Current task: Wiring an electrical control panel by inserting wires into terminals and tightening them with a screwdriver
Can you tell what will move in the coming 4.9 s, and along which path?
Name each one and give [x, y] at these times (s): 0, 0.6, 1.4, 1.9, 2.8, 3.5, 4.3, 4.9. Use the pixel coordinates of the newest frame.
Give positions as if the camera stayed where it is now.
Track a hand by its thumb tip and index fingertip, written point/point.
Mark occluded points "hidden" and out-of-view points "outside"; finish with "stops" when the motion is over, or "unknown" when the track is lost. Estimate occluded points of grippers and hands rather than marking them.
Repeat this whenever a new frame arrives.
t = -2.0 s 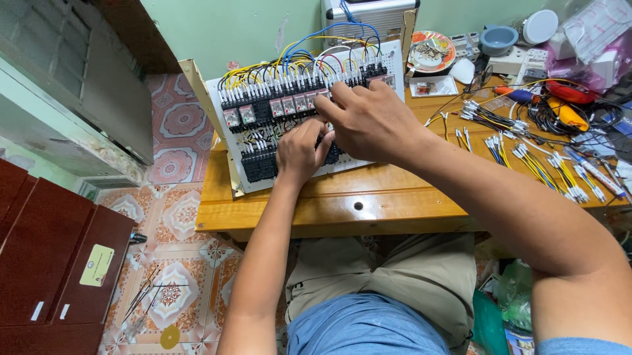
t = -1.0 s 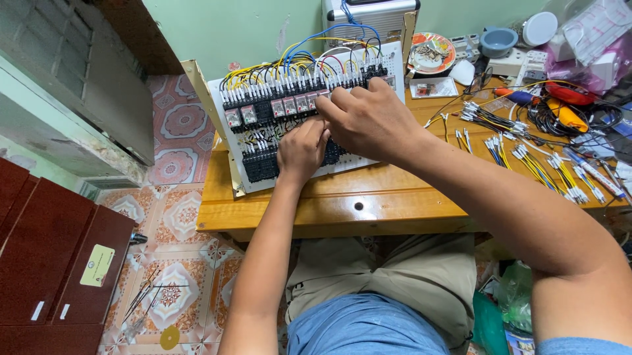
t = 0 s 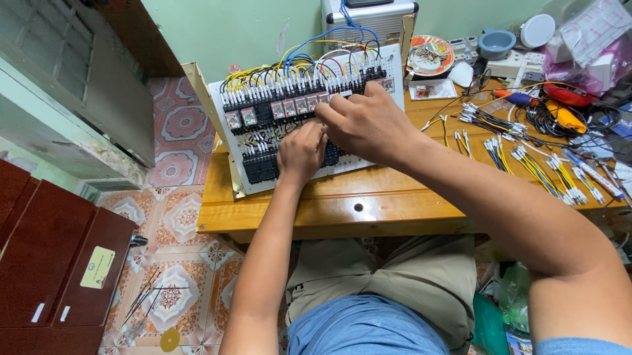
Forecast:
orange and blue screwdriver: [340, 124] [356, 124] [348, 143] [342, 145] [336, 144] hidden hidden hidden
right hand: [328, 125]/[328, 115] [361, 126]/[367, 122] [351, 146]/[358, 141] [347, 144]/[354, 144] [337, 155]/[335, 149] [342, 158]/[338, 156] [345, 150]/[345, 148] [340, 147]/[345, 149]

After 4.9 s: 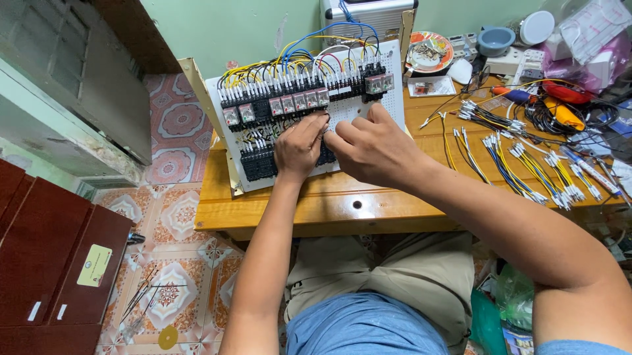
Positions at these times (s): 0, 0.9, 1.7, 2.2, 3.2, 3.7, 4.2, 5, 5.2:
orange and blue screwdriver: hidden hidden [351, 139] [389, 164] [380, 175] [375, 183] stops
short black wire with white ends: [327, 115] [328, 117] [326, 119] [344, 151] [358, 185] stops
left hand: [327, 126]/[329, 119] [326, 127]/[329, 120] [324, 124]/[326, 122] [343, 150]/[344, 152] [354, 185]/[350, 185] stops
right hand: [338, 144]/[344, 146] [338, 146]/[339, 142] [355, 144]/[364, 132] [404, 177]/[385, 165] [370, 187]/[374, 184] [368, 178]/[373, 180] [368, 181]/[374, 180] [365, 184]/[372, 182] [365, 185]/[371, 184]

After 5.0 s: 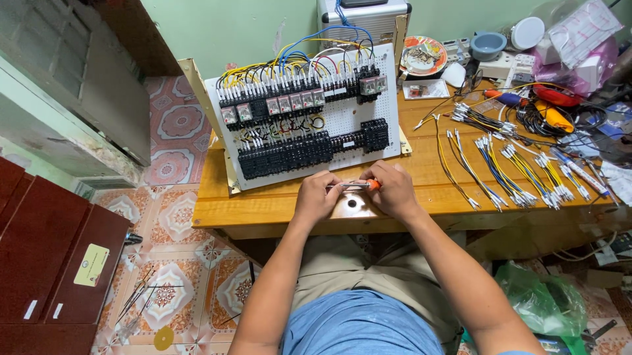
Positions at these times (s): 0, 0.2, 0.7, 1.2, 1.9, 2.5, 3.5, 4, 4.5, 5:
left hand: [343, 184]/[342, 187] [344, 185]/[343, 183] [344, 185]/[345, 182] [344, 184]/[337, 184] [340, 181]/[330, 180] [339, 179]/[334, 178] [339, 180]/[338, 180] [337, 180]/[334, 182] stops

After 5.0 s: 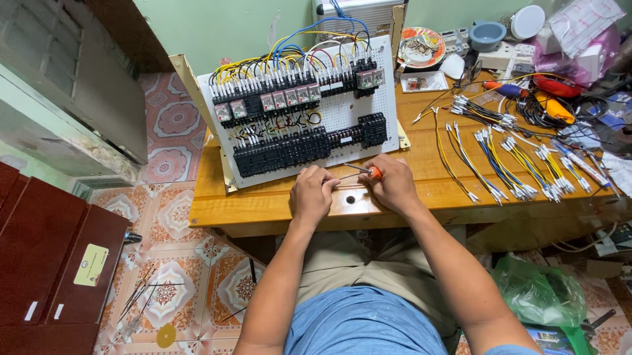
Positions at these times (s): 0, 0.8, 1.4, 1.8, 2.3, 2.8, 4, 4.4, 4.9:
orange and blue screwdriver: [373, 172] [371, 179] [368, 185] [368, 185] [370, 186] [518, 99] [526, 89] [515, 94] [518, 95]
short black wire with white ends: [349, 176] [345, 180] [344, 182] [344, 182] [345, 181] [484, 109] hidden hidden hidden
right hand: [362, 176]/[363, 172] [358, 180]/[361, 180] [355, 185]/[356, 181] [356, 183]/[358, 181] [359, 185]/[360, 182] [490, 112]/[496, 115] [506, 94]/[512, 103] [511, 114]/[517, 93] [511, 102]/[512, 96]

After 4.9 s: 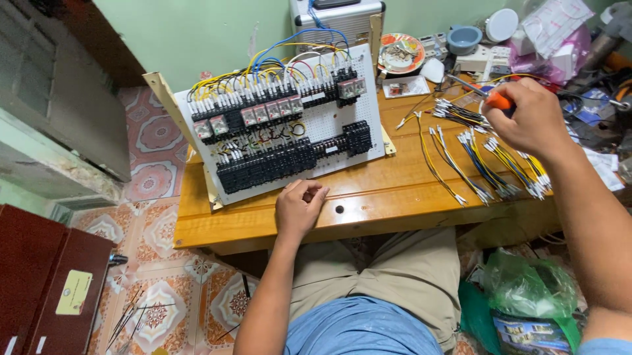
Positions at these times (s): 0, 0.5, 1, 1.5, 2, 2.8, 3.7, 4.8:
orange and blue screwdriver: [496, 100] [484, 100] [475, 102] [474, 101] [546, 121] [565, 155] [569, 149] [344, 148]
left hand: [326, 189]/[321, 190] [328, 189]/[326, 190] [329, 189]/[326, 190] [329, 189]/[326, 190] [331, 188]/[327, 189] [330, 187]/[326, 188] [327, 190]/[323, 192] [290, 138]/[291, 133]
right hand: [489, 107]/[490, 101] [473, 110]/[479, 105] [467, 112]/[471, 105] [469, 112]/[472, 108] [534, 133]/[539, 128] [542, 165]/[560, 169] [548, 157]/[565, 152] [352, 151]/[355, 145]

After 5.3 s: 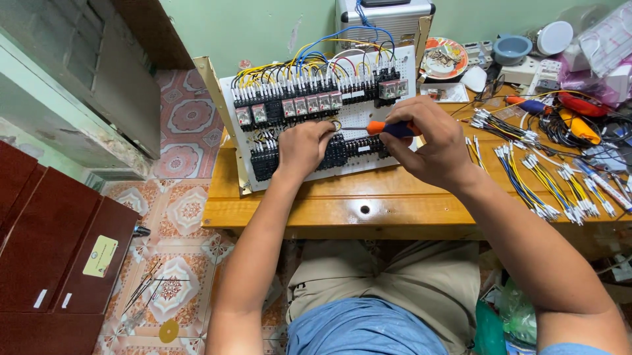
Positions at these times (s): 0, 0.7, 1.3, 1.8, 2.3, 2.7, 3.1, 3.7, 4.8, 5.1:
orange and blue screwdriver: [375, 127] [340, 120] hidden hidden hidden [328, 117] [330, 115] hidden hidden [342, 122]
left hand: [331, 132]/[332, 130] [326, 134]/[327, 136] [327, 135]/[327, 139] [321, 136]/[318, 148] [326, 133]/[321, 147] [333, 139]/[325, 140] [332, 144]/[324, 144] [332, 136]/[329, 131] [327, 136]/[326, 136] [330, 135]/[331, 127]
right hand: [382, 130]/[389, 123] [347, 124]/[346, 120] [325, 127]/[334, 128] [331, 139]/[315, 135] [334, 137]/[326, 134] [332, 130]/[324, 120] [330, 128]/[328, 117] [333, 130]/[325, 112] [328, 128]/[329, 121] [342, 124]/[352, 122]

